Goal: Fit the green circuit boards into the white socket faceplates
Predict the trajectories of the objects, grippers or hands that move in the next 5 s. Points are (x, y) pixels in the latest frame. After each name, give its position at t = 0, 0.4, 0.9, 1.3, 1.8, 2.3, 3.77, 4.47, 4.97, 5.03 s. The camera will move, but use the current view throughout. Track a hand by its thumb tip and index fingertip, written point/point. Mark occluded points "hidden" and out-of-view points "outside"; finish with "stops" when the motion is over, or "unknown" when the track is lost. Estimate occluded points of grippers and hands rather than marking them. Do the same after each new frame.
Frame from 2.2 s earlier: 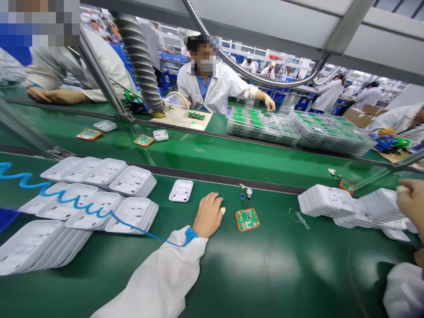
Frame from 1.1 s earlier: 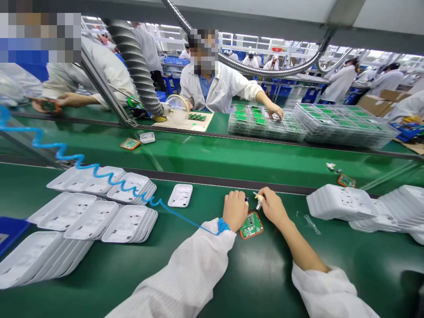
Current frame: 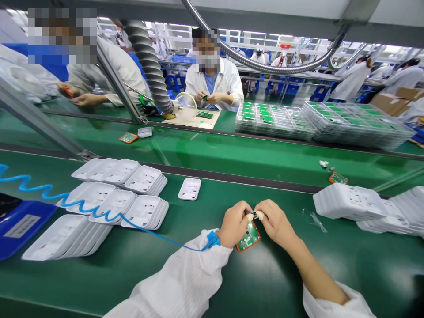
green circuit board in orange frame: (248, 237) (249, 240) (243, 235) (247, 237) (247, 246) (249, 233) (246, 220) (255, 219) stops
white socket faceplate: (189, 188) (189, 188) (195, 183) (196, 184) (220, 195) (237, 213) (230, 211) (230, 216) stops
green circuit board in orange frame: (339, 178) (339, 178) (339, 178) (339, 178) (339, 178) (339, 178) (272, 175) (274, 197) stops
left hand: (248, 216)/(251, 216) (245, 217)/(249, 220) (202, 184)/(197, 176) (204, 189)/(194, 174) (219, 193)/(221, 188) (233, 217)/(237, 193) (230, 204)/(234, 200) stops
right hand: (260, 212)/(256, 216) (256, 216)/(252, 220) (259, 203)/(260, 203) (243, 208)/(244, 208) (239, 219)/(232, 216) (251, 209)/(243, 205) (271, 171)/(279, 171) (235, 215)/(233, 216) (239, 213)/(237, 215) (239, 213)/(237, 215)

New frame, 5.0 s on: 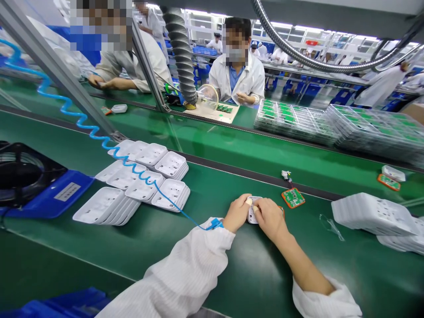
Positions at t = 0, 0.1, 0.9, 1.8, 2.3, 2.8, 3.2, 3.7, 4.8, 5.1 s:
green circuit board in orange frame: (281, 213) (281, 213) (280, 214) (278, 219) (277, 221) (241, 149) stops
white socket faceplate: (253, 210) (253, 210) (256, 211) (270, 216) (258, 201) (258, 140) stops
green circuit board in orange frame: (293, 198) (293, 198) (293, 198) (293, 198) (293, 198) (292, 195) (263, 225) (263, 223) (256, 236) (256, 235)
left hand: (252, 199)/(255, 197) (252, 199)/(255, 197) (251, 200)/(254, 196) (254, 203)/(261, 196) (236, 186)/(236, 179) (237, 191)/(239, 184) (241, 196)/(245, 191) (279, 213)/(281, 214) (264, 217)/(265, 218) (264, 218)/(265, 219)
right hand: (257, 208)/(255, 209) (258, 208)/(255, 210) (256, 209)/(253, 211) (260, 216)/(258, 206) (256, 201)/(256, 196) (284, 196)/(285, 190) (291, 208)/(285, 198) (288, 203)/(283, 199) (275, 215)/(268, 217) (275, 215)/(269, 217)

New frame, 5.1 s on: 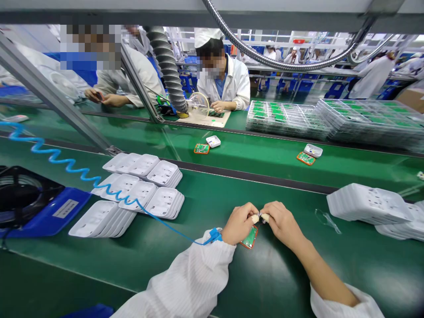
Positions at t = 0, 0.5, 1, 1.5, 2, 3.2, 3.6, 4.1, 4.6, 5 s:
green circuit board in orange frame: (250, 236) (249, 235) (246, 240) (242, 229) (247, 231) (254, 238) (253, 233) (260, 223) (267, 214) (265, 216)
white socket faceplate: hidden hidden hidden (136, 197) (139, 198) (239, 217) stops
left hand: (256, 218)/(257, 219) (255, 217)/(257, 218) (254, 218)/(255, 219) (235, 208)/(238, 200) (152, 192)/(156, 191) (238, 206)/(237, 202) (237, 208)/(236, 201) (234, 207)/(237, 200) (235, 205)/(240, 202) (235, 206)/(240, 203)
right hand: (267, 214)/(262, 216) (268, 215)/(263, 217) (261, 217)/(257, 222) (252, 205)/(256, 205) (250, 205)/(251, 206) (252, 211)/(243, 207) (246, 210)/(245, 203) (242, 215)/(240, 213) (246, 214)/(242, 216) (244, 215)/(241, 217)

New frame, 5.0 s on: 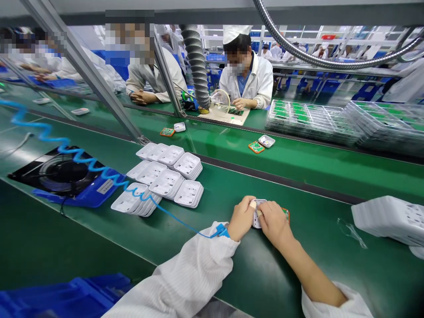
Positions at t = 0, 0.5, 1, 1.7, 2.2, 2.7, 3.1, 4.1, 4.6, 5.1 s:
green circuit board in orange frame: (284, 216) (285, 219) (277, 210) (278, 238) (269, 234) (261, 232) (264, 228) hidden (270, 153) (270, 153)
white socket faceplate: (258, 214) (258, 214) (260, 213) (263, 216) (253, 214) (252, 209) (256, 209) hidden (285, 151) (285, 151)
white socket faceplate: hidden hidden hidden (188, 192) (188, 192) (188, 192) (188, 192) (188, 192) (184, 190) (210, 186)
left hand: (254, 203)/(258, 200) (255, 204)/(259, 201) (255, 203)/(260, 199) (260, 207)/(270, 204) (251, 202)/(258, 199) (249, 199)/(256, 194) (253, 207)/(263, 198) (246, 198)/(249, 190) (212, 192)/(210, 188) (216, 195)/(216, 196)
right hand: (262, 212)/(258, 214) (260, 213)/(258, 217) (267, 217)/(264, 216) (271, 220)/(267, 213) (267, 209)/(264, 212) (268, 215)/(264, 218) (273, 216)/(268, 215) unknown

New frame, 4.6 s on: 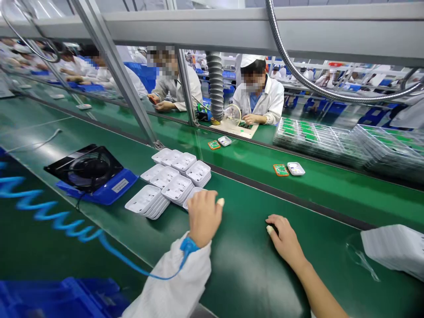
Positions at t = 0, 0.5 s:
white socket faceplate: (195, 196) (220, 195)
left hand: (222, 201)/(220, 197) (226, 204)/(225, 205)

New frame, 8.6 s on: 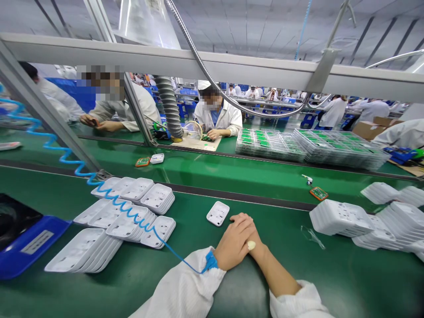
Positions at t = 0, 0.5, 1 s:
green circuit board in orange frame: (319, 193) (319, 193) (294, 181)
left hand: (250, 242)/(259, 229) (245, 237)/(249, 221) (243, 240)/(252, 226)

